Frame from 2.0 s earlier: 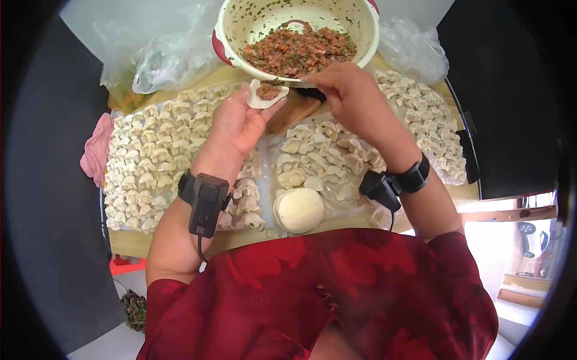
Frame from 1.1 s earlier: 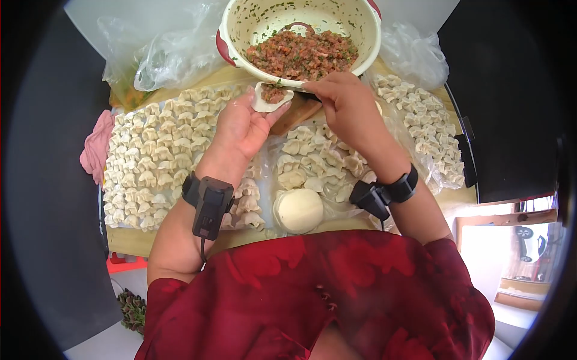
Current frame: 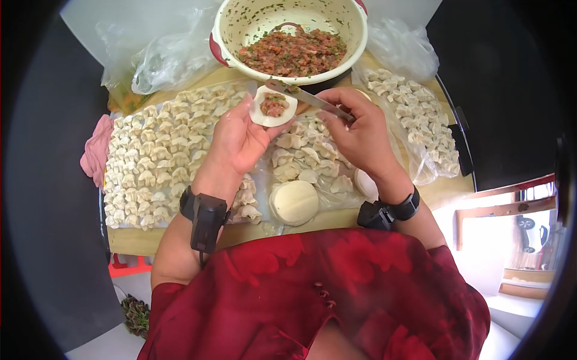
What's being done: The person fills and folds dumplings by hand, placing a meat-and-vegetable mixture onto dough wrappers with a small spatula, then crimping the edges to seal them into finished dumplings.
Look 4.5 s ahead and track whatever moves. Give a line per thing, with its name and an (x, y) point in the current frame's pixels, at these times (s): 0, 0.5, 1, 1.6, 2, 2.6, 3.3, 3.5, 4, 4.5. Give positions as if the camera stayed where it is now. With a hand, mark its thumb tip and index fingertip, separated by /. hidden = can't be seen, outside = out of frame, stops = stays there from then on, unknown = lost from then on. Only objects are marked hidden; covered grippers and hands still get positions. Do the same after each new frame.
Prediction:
small metal spatula: (308, 98) (301, 136) (315, 121) (308, 121) (288, 148) (311, 102) (321, 100) (338, 95) (315, 101) (337, 83)
dumpling wrapper: (272, 106) (285, 112) (280, 115) (281, 114) (287, 121) (293, 121) (295, 124) (300, 120) (304, 121) (326, 115)
left hand: (249, 96)/(272, 90) (251, 102)/(286, 95) (254, 103)/(282, 95) (258, 106)/(282, 96) (259, 112)/(288, 101) (262, 105)/(295, 105) (290, 116)/(298, 108) (293, 121)/(295, 108) (297, 122)/(297, 111) (319, 113)/(317, 101)
right hand: (330, 114)/(323, 96) (317, 137)/(310, 123) (343, 130)/(340, 122) (333, 135)/(331, 127) (310, 148)/(304, 136) (315, 123)/(319, 119) (311, 131)/(317, 119) (317, 123)/(325, 119) (317, 121)/(323, 116) (340, 109)/(340, 103)

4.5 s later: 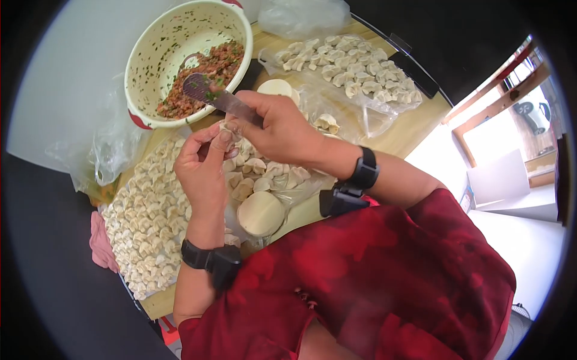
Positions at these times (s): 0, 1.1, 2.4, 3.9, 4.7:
small metal spatula: (221, 99) (302, 56) (318, 152) (363, 82) (181, 89)
dumpling wrapper: hidden (323, 154) (323, 154) (325, 154) (199, 151)
left hand: (223, 133)/(218, 123) (265, 157)/(269, 146) (270, 174)/(274, 165) (312, 150)/(299, 162) (179, 151)/(190, 144)
right hand: (236, 119)/(234, 113) (320, 67)/(315, 60) (335, 169)/(336, 160) (357, 112)/(355, 108) (208, 72)/(190, 77)

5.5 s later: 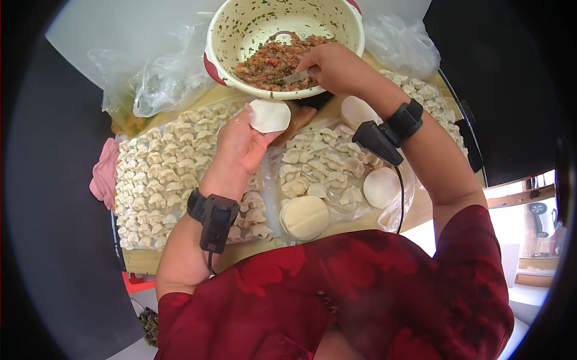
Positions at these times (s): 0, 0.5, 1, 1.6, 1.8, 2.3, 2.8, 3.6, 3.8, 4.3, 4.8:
small metal spatula: (296, 77) (299, 69) (290, 84) (286, 102) (286, 99) (280, 107) (278, 111) (278, 98) (280, 97) (285, 100) (278, 110)
dumpling wrapper: (269, 115) (270, 110) (267, 108) (263, 116) (261, 116) (259, 114) (255, 116) (256, 114) (255, 114) (262, 111) (257, 121)
left hand: (251, 107)/(263, 100) (251, 101)/(264, 94) (247, 99)/(261, 92) (242, 110)/(258, 102) (238, 112)/(256, 103) (234, 110)/(254, 98) (231, 115)/(248, 102) (234, 111)/(251, 101) (235, 111)/(249, 101) (241, 109)/(254, 99) (237, 118)/(253, 106)
right hand: (317, 74)/(302, 70) (323, 61)/(311, 57) (325, 84)/(308, 78) (324, 109)/(307, 98) (325, 111)/(310, 96) (322, 122)/(303, 107) (319, 119)/(302, 108) (319, 112)/(302, 99) (320, 111)/(302, 98) (322, 113)/(304, 98) (323, 125)/(303, 108)

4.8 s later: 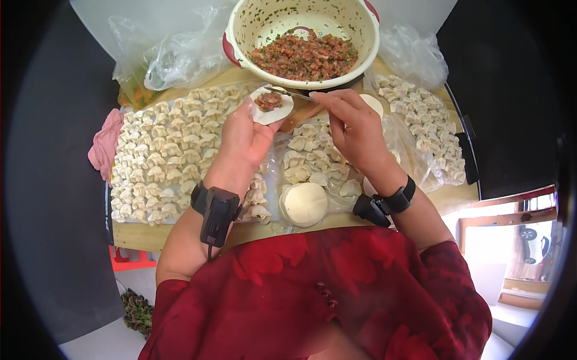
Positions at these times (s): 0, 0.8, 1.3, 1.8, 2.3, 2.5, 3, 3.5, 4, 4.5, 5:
small metal spatula: (294, 94) (319, 120) (302, 184) (335, 153) (368, 93) (366, 103) (359, 115) (343, 132) (358, 113) (414, 99) (400, 100)
dumpling wrapper: (270, 104) (295, 112) (309, 123) (317, 129) (325, 129) (326, 127) (334, 127) (341, 123) (348, 128) (410, 115) hidden
left hand: (251, 99)/(267, 90) (263, 101)/(295, 94) (271, 109)/(309, 103) (286, 110)/(323, 111) (330, 123)/(333, 114) (321, 123)/(325, 113) (327, 132)/(326, 115) (330, 129)/(333, 120) (337, 116)/(336, 110) (377, 156)/(383, 137) (372, 193)/(382, 180)
right hand: (335, 114)/(319, 95) (333, 145)/(332, 122) (335, 157)/(323, 141) (336, 144)/(342, 136) (348, 125)/(353, 123) (342, 142)/(346, 128) (349, 137)/(353, 127) (360, 135)/(359, 127) (366, 128)/(368, 118) (412, 120)/(412, 110) (408, 123)/(407, 116)

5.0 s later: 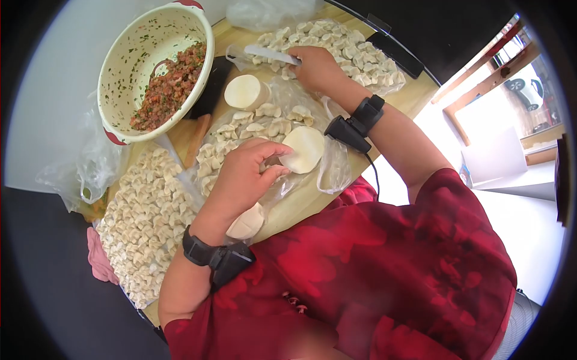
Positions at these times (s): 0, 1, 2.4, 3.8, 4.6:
small metal spatula: (272, 55) (309, 108) (293, 130) (202, 76) (159, 94)
dumpling wrapper: (302, 149) (303, 148) (293, 149) (230, 146) (172, 157)
left hand: (284, 171)/(287, 151) (287, 161)/(285, 158) (277, 172)/(276, 169) (213, 133)/(231, 118) (156, 158)/(166, 147)
right hand: (296, 69)/(292, 62) (318, 134)/(316, 141) (306, 162)/(307, 157) (225, 95)/(224, 103) (173, 78)/(175, 78)

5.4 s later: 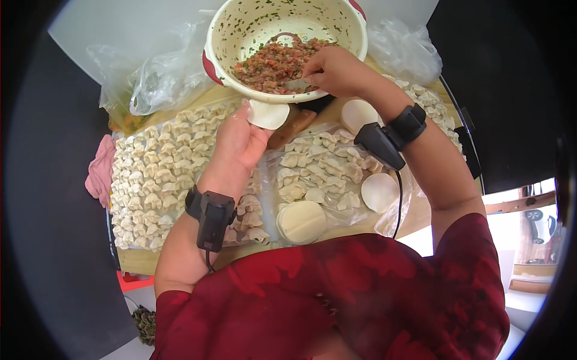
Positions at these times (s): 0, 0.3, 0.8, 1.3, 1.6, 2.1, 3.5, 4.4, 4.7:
small metal spatula: (298, 84) (283, 92) (288, 93) (294, 93) (301, 88) (288, 100) (275, 63) (282, 79) (306, 58)
dumpling wrapper: (268, 113) (265, 112) (262, 108) (266, 99) (265, 99) (225, 105) (210, 148) (258, 89) (260, 82)
left hand: (247, 100)/(261, 94) (242, 102)/(259, 95) (240, 100)/(258, 91) (243, 92)/(260, 82) (242, 90)/(260, 81) (200, 103)/(219, 92) (182, 144)/(205, 130) (233, 80)/(250, 68) (237, 75)/(252, 65)
right hand: (311, 79)/(308, 78) (315, 92)/(306, 88) (328, 110)/(312, 99) (330, 105)/(318, 91) (328, 110)/(318, 101) (317, 114)/(311, 110) (290, 64)/(288, 53) (313, 93)/(298, 80) (334, 72)/(325, 63)

